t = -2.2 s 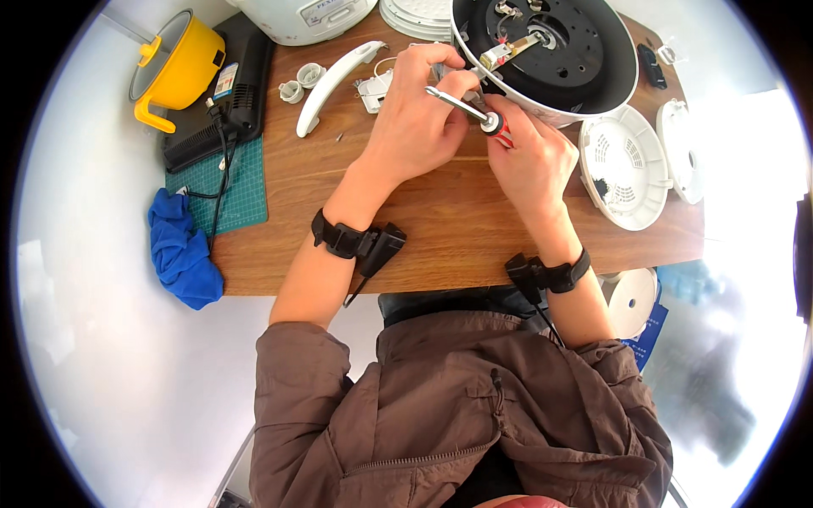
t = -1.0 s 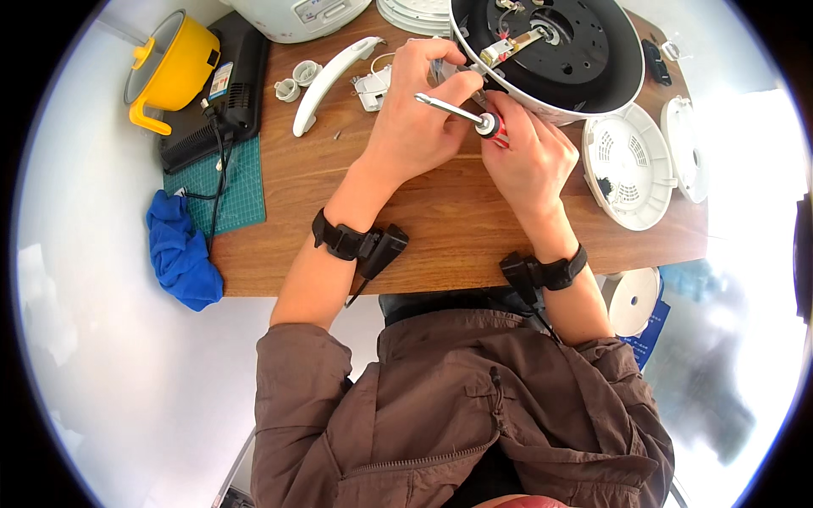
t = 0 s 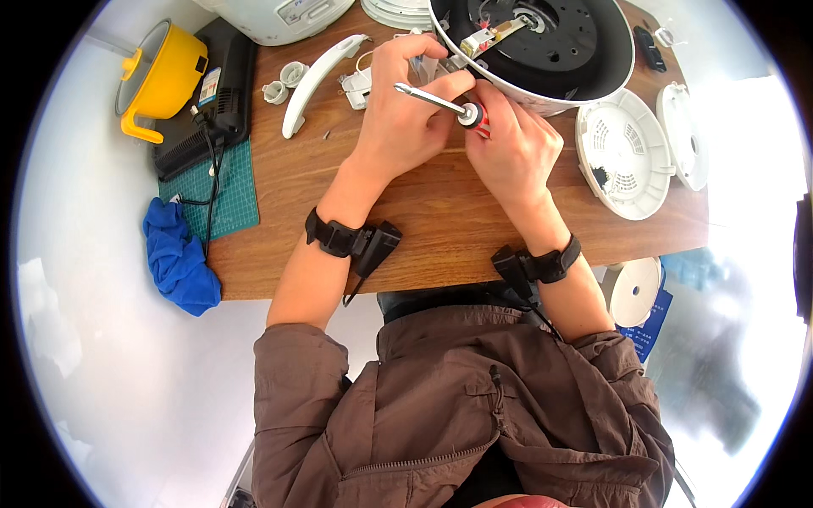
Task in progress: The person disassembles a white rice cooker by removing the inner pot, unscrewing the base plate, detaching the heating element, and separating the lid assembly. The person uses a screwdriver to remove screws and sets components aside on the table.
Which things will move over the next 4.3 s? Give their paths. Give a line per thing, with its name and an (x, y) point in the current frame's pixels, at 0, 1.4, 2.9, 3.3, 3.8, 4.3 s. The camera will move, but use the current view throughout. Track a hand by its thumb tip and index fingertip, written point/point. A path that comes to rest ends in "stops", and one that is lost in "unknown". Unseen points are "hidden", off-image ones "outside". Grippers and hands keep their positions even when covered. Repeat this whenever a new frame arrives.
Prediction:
red and white striped screwdriver: (470, 114) (474, 131) (608, 125) (593, 51) outside (519, 10)
white plastic control panel cover: (424, 69) (427, 84) (424, 74) (420, 67) (415, 54) (416, 53)
metal switch lever assembly with white button: (480, 41) (471, 42) (472, 42) (476, 56) (482, 69) (486, 68)
left hand: (447, 96)/(469, 81) (442, 99)/(465, 91) (454, 94)/(408, 27) (449, 92)/(398, 24) (453, 100)/(389, 17) (451, 99)/(388, 17)
right hand: (480, 107)/(476, 82) (476, 114)/(476, 95) (571, 140)/(591, 101) (624, 65)/(606, 33) (607, 13)/outside (558, 26)/outside

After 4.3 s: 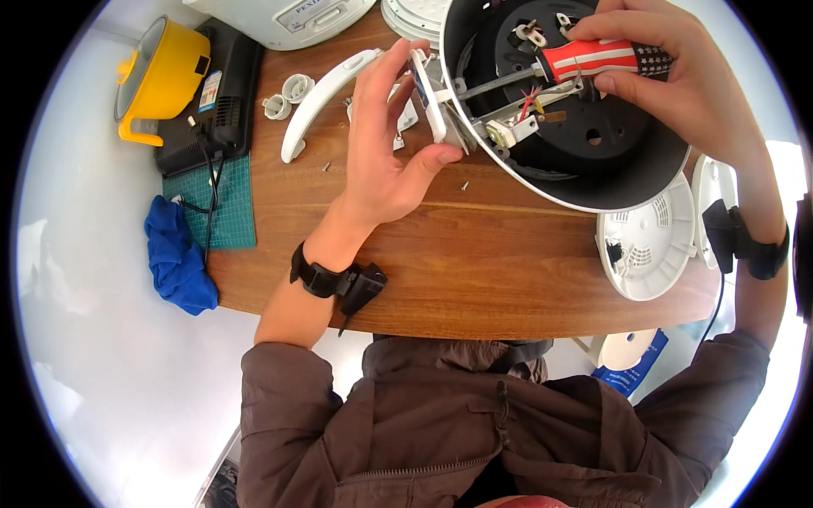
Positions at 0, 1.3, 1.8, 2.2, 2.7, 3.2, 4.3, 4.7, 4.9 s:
red and white striped screwdriver: (569, 61) (575, 59) (572, 58) (579, 69) (572, 74) (575, 67) (573, 70) (579, 70) (582, 82)
left hand: (464, 162)/(402, 44) (471, 161)/(420, 47) (469, 163)/(425, 48) (471, 166)/(428, 51) (468, 171)/(423, 53) (464, 173)/(420, 54) unknown
right hand: (613, 93)/(590, 41) (629, 60)/(608, 23) (636, 75)/(622, 36) (632, 53)/(626, 48) (628, 29)/(610, 28) (613, 64)/(622, 39) (637, 31)/(629, 17) (647, 93)/(630, 45) (646, 53)/(623, 53)

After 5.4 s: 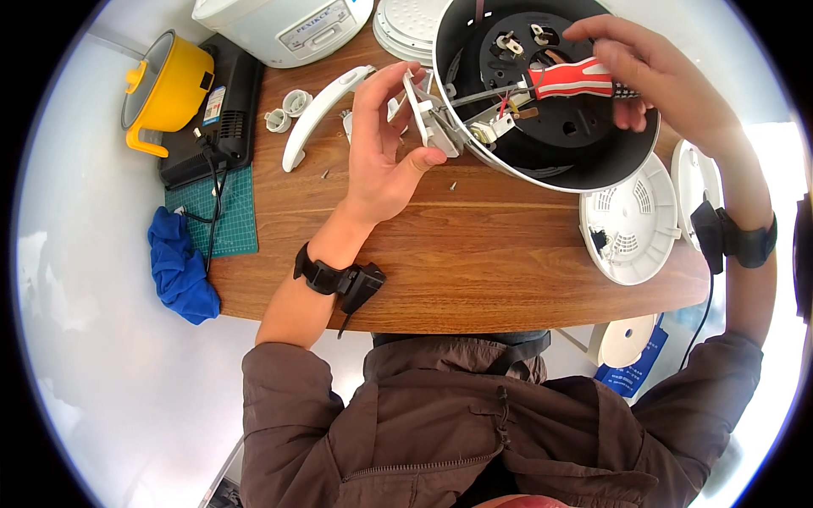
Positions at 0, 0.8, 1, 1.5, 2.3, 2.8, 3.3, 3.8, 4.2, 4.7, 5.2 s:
red and white striped screwdriver: (547, 81) (545, 70) (557, 81) (548, 73) (590, 62) (580, 73) (602, 65) (641, 183) (581, 235) (528, 241) (518, 235)
white plastic control panel cover: (418, 110) (417, 114) (426, 111) (417, 113) (417, 128) (413, 137) (402, 149) (357, 148) (344, 145) (333, 143) (351, 139)
left hand: (451, 167)/(407, 65) (451, 169)/(404, 69) (459, 169)/(415, 65) (454, 162)/(404, 67) (446, 155)/(402, 82) (441, 149)/(391, 102) (404, 151)/(379, 87) (326, 96)/(388, 48) (320, 88)/(386, 45) (341, 87)/(381, 54) (394, 101)/(394, 58)
right hand: (601, 54)/(579, 47) (577, 57)/(572, 34) (621, 77)/(608, 60) (599, 86)/(594, 48) (651, 58)/(629, 55) (655, 81)/(618, 69) (677, 90)/(637, 71) (695, 198)/(649, 171) (643, 256)/(614, 225) (579, 271)/(573, 235) (566, 264)/(564, 231)

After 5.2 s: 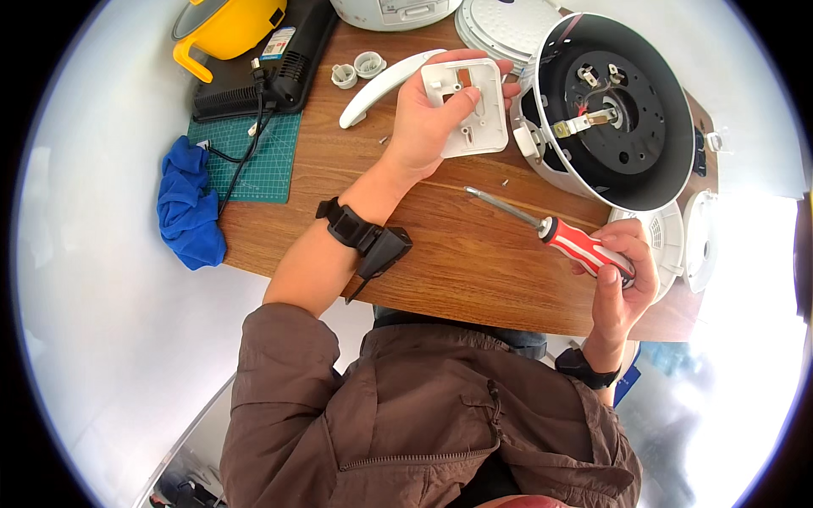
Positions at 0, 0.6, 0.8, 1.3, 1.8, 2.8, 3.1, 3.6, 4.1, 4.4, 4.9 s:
red and white striped screwdriver: (564, 236) (563, 227) (539, 231) (519, 229) (511, 230) (507, 229) (509, 228) (528, 226) stops
white plastic control panel cover: (467, 108) (466, 111) (463, 107) (450, 97) (390, 55) (320, 124) stops
left hand: (479, 90)/(486, 53) (453, 69)/(486, 54) (427, 58)/(481, 52) (422, 53)/(479, 52) (361, 15)/(380, 10) (311, 89)/(298, 97) (368, 67)/(363, 61) (516, 139)/(522, 104) (507, 115)/(527, 110) (509, 115)/(530, 110) (527, 116)/(538, 119)
right hand: (604, 267)/(601, 241) (597, 257)/(601, 238) (583, 252)/(575, 240) (563, 233)/(548, 226) (553, 235)/(540, 227) (550, 235)/(537, 228) (555, 234)/(541, 227) (576, 232)/(558, 226) stops

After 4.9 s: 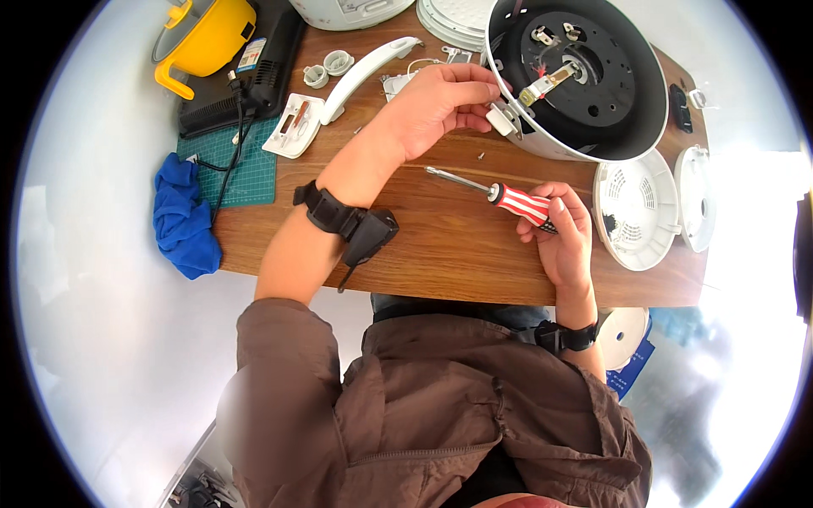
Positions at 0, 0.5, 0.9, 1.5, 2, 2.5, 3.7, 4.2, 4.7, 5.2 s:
red and white striped screwdriver: (507, 197) (496, 198) (488, 200) (482, 201) (484, 207) (491, 200) (489, 203) (492, 203) (520, 202) (511, 202)
small metal clip: hidden hidden hidden (469, 74) (449, 73) (356, 128) hidden (365, 133) (357, 135) (357, 135)
left hand: (490, 86)/(504, 88) (493, 85)/(498, 91) (479, 91)/(486, 92) (476, 83)/(480, 81) (434, 75)/(436, 68) (349, 124)/(357, 110) (357, 138)/(361, 131) (361, 140)/(366, 129) (455, 183)/(478, 169) (362, 172)/(388, 149)
right hand: (554, 197)/(537, 191) (543, 199)/(528, 193) (536, 199)/(522, 196) (530, 201)/(516, 196) (531, 203)/(519, 198) (538, 200)/(523, 197) (536, 202)/(522, 195) (544, 203)/(528, 198) (568, 199)/(547, 196) (562, 199)/(540, 198)

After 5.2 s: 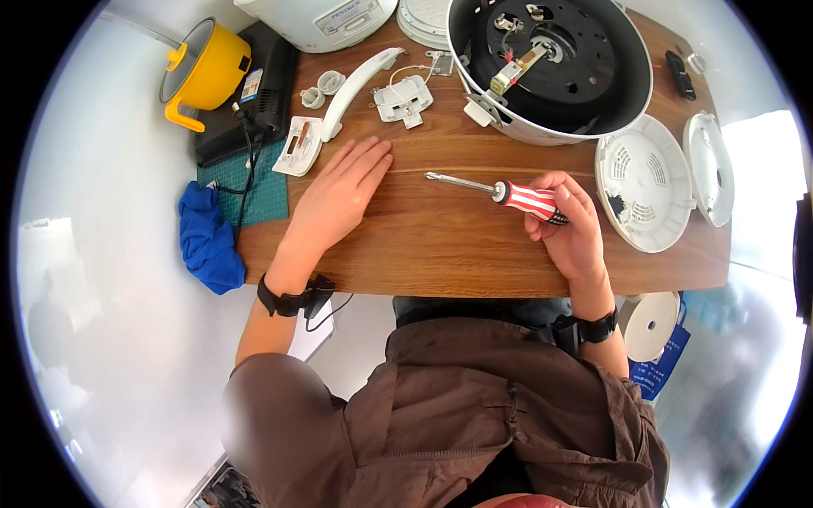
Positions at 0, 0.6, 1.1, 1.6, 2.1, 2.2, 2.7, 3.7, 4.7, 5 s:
red and white striped screwdriver: (511, 194) (546, 197) (543, 184) (544, 185) (544, 186) (541, 188) (499, 195) (492, 196) stops
metal switch lever assembly with white button: (507, 76) (507, 76) (503, 77) (496, 68) (499, 70) (500, 70) (502, 70) (512, 67) (570, 55) (580, 42)
left hand: (367, 182)/(389, 157) (476, 161)/(447, 105) (499, 122)/(484, 97) (486, 113)/(480, 87) (489, 122)/(483, 78) (483, 121)/(482, 77) (470, 106)/(476, 76) (484, 97)/(489, 72) (453, 75)/(457, 65) (468, 20)/outside
right hand: (562, 185)/(540, 187) (588, 186)/(558, 181) (588, 182)/(562, 175) unknown

